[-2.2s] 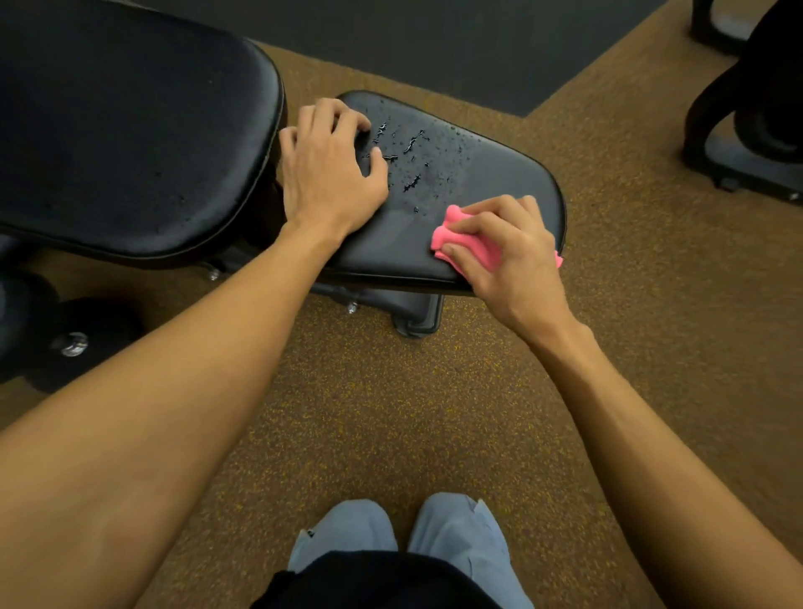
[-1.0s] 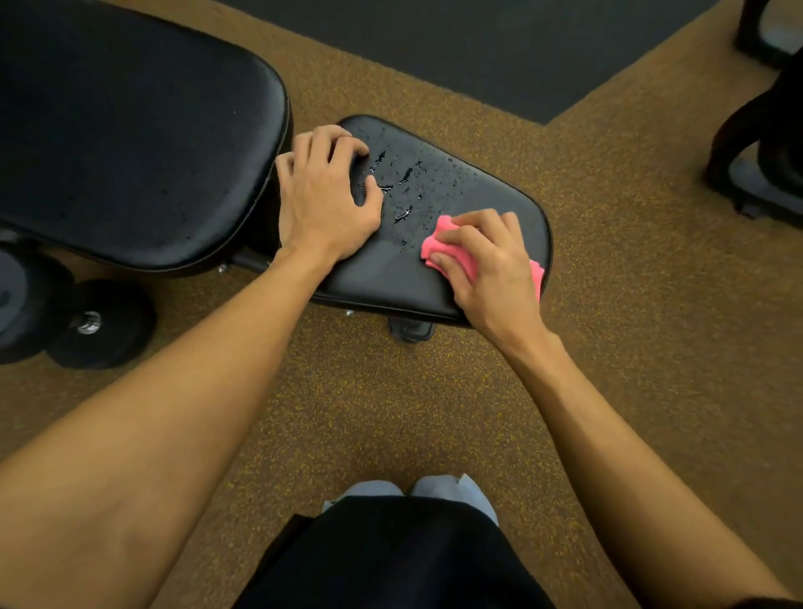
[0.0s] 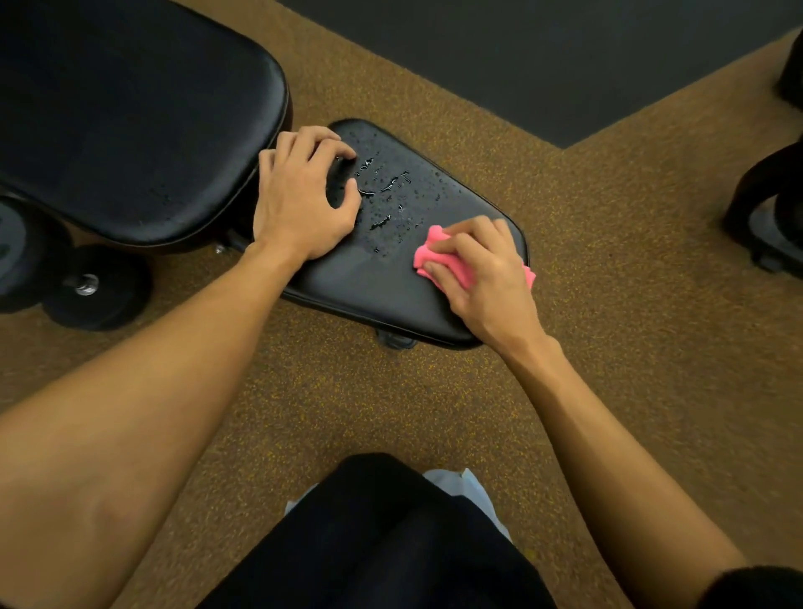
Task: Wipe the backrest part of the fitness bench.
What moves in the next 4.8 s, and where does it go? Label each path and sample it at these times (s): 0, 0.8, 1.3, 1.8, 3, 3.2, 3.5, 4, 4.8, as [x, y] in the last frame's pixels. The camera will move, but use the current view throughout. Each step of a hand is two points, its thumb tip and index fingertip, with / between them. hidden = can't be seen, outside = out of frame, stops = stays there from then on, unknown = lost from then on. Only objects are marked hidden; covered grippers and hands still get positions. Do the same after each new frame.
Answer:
pink cleaning cloth: [460, 265] [466, 227] [479, 224] [478, 209] [460, 207] [433, 191] [445, 186] [426, 195] [418, 193]
right hand: [430, 259]/[440, 250] [442, 219]/[446, 208] [453, 217]/[454, 205] [455, 199]/[457, 187] [435, 197]/[439, 189] [408, 183]/[412, 177] [419, 172]/[425, 168] [399, 187]/[403, 180] [391, 184]/[398, 177]

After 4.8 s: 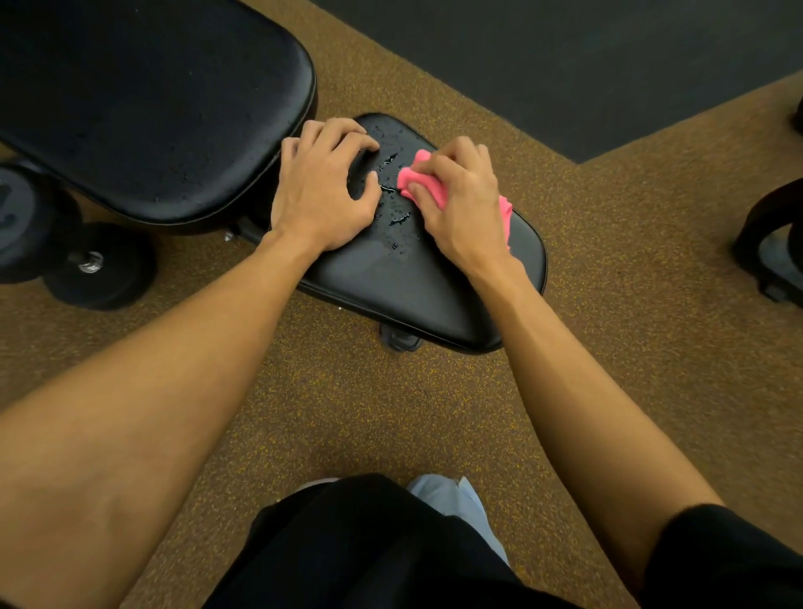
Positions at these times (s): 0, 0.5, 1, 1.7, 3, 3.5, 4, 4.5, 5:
pink cleaning cloth: [440, 192] [474, 230] [491, 225] [462, 242] [450, 235] [439, 218] [418, 210] [393, 223] [420, 232]
left hand: [374, 174]/[371, 150] [374, 173]/[372, 150] [374, 173]/[373, 151] [372, 172]/[370, 150] [349, 178]/[349, 157] [345, 178]/[346, 158] [343, 179]/[345, 159] stops
right hand: [415, 181]/[421, 174] [450, 219]/[457, 210] [467, 213]/[476, 208] [433, 235]/[438, 225] [420, 227]/[430, 219] [412, 207]/[422, 204] [389, 202]/[398, 196] [366, 221]/[374, 213] [391, 225]/[399, 216]

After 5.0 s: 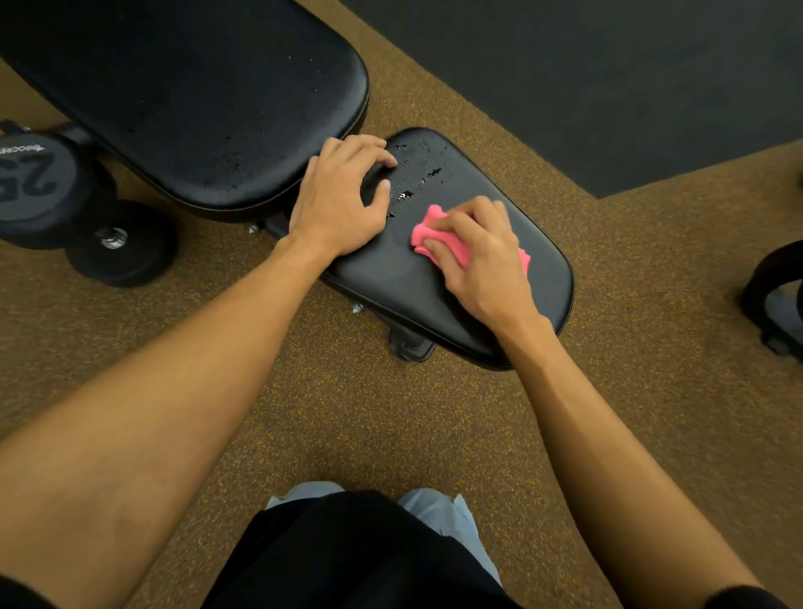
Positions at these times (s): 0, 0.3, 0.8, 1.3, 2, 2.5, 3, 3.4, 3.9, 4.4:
pink cleaning cloth: [458, 245] [449, 227] [468, 237] [488, 210] [464, 176] [557, 242] [568, 270] [533, 228] [480, 177] [465, 172]
left hand: [385, 185]/[390, 167] [386, 185]/[390, 166] [388, 183]/[393, 160] [398, 171]/[397, 150] stops
right hand: [431, 236]/[439, 227] [425, 219]/[431, 212] [443, 228]/[450, 218] [462, 200]/[472, 196] [442, 166]/[449, 163] [538, 228]/[548, 225] [559, 223]/[543, 251] [505, 175]/[497, 208] [450, 122]/[456, 162] [447, 143]/[443, 132]

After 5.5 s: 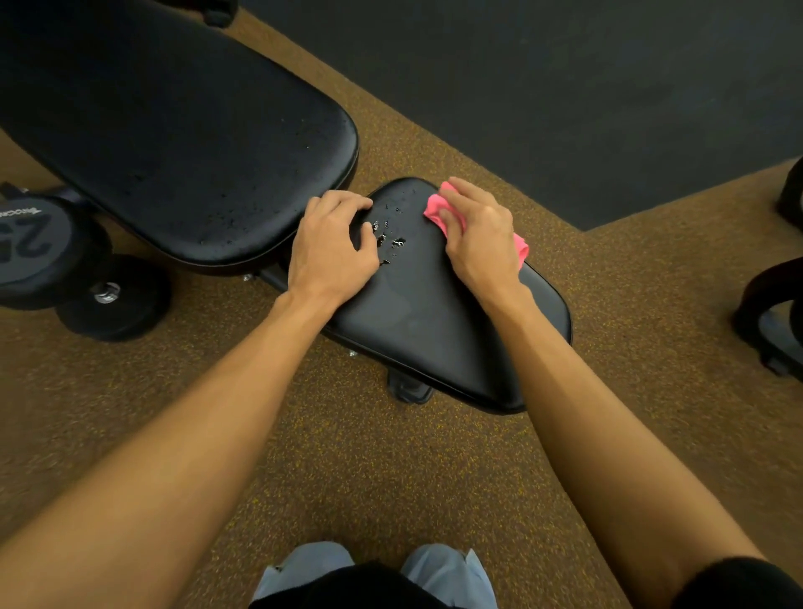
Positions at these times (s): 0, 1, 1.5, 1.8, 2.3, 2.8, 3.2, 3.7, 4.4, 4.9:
pink cleaning cloth: [463, 226] [413, 205] [449, 231] [435, 224] [444, 250] [450, 245] [443, 237] [440, 221] [427, 216] [414, 206]
left hand: [366, 223]/[367, 203] [362, 225]/[362, 207] [359, 225]/[362, 209] [358, 224]/[361, 208] [359, 225]/[362, 210] [357, 225]/[362, 211] [356, 227]/[364, 209] [338, 234]/[348, 217] [335, 240]/[340, 223] [332, 240]/[337, 220]
right hand: [440, 204]/[440, 194] [384, 200]/[379, 190] [423, 228]/[417, 209] [405, 223]/[398, 210] [418, 254]/[407, 237] [428, 245]/[415, 227] [419, 239]/[408, 223] [417, 217]/[407, 208] [404, 215]/[394, 213] [394, 197]/[386, 197]

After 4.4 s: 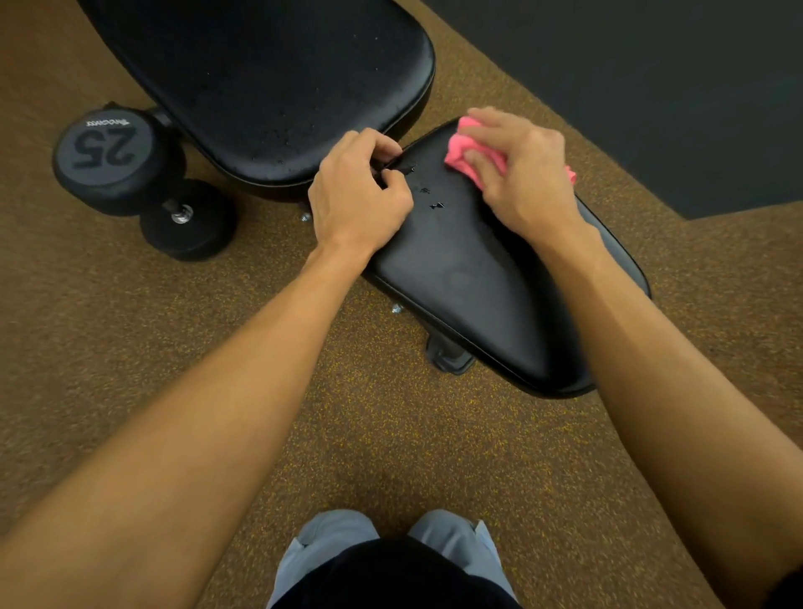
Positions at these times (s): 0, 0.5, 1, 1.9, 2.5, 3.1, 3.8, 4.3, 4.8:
pink cleaning cloth: [496, 157] [483, 145] [469, 170] [428, 178] [431, 198] [456, 130] [409, 172] [410, 196] [441, 223]
left hand: [387, 172]/[397, 155] [384, 172]/[393, 151] [383, 177]/[395, 155] [352, 183]/[368, 163] [323, 176]/[340, 162] [329, 164]/[348, 148] [306, 159]/[321, 144] [314, 161]/[326, 149] [397, 187]/[401, 169]
right hand: [469, 152]/[458, 150] [461, 130]/[452, 131] [436, 161]/[428, 153] [391, 173]/[389, 177] [396, 195]/[392, 199] [422, 117]/[419, 116] [363, 170]/[360, 173] [369, 190]/[366, 178] [462, 212]/[459, 187]

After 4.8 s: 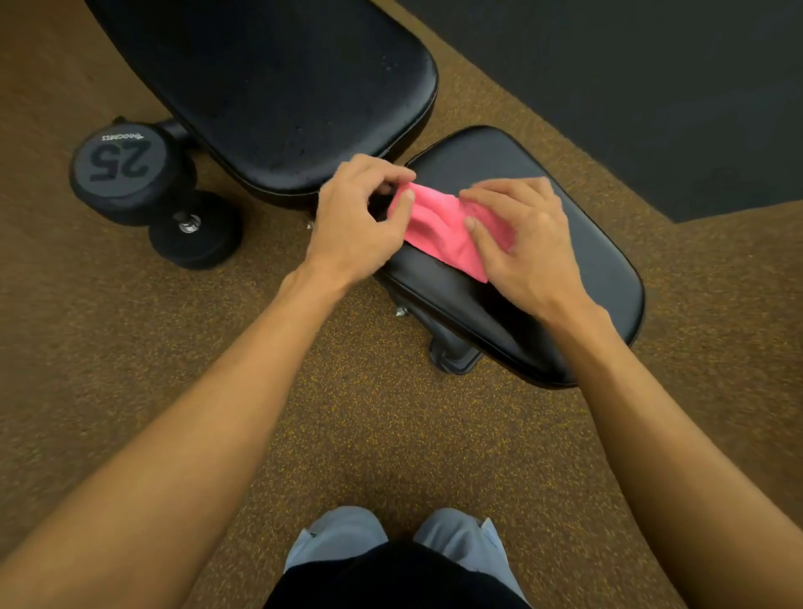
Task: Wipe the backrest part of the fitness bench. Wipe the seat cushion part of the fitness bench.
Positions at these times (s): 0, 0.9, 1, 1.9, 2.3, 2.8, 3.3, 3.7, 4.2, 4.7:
pink cleaning cloth: [449, 227] [381, 174] [366, 161] [401, 143] [389, 131] [401, 123] [387, 101] [376, 100] [388, 91] [359, 91]
left hand: [409, 195]/[411, 179] [351, 142]/[345, 117] [331, 130]/[332, 103] [377, 100]/[389, 77] [349, 72]/[366, 61] [302, 62]/[303, 49] stops
right hand: [469, 217]/[465, 194] [410, 170]/[409, 150] [397, 153]/[396, 134] [418, 128]/[424, 118] [372, 122]/[390, 99] [395, 100]/[394, 91] [366, 79]/[367, 82] [369, 106]/[370, 84] [379, 74]/[375, 76] [353, 51]/[352, 31]

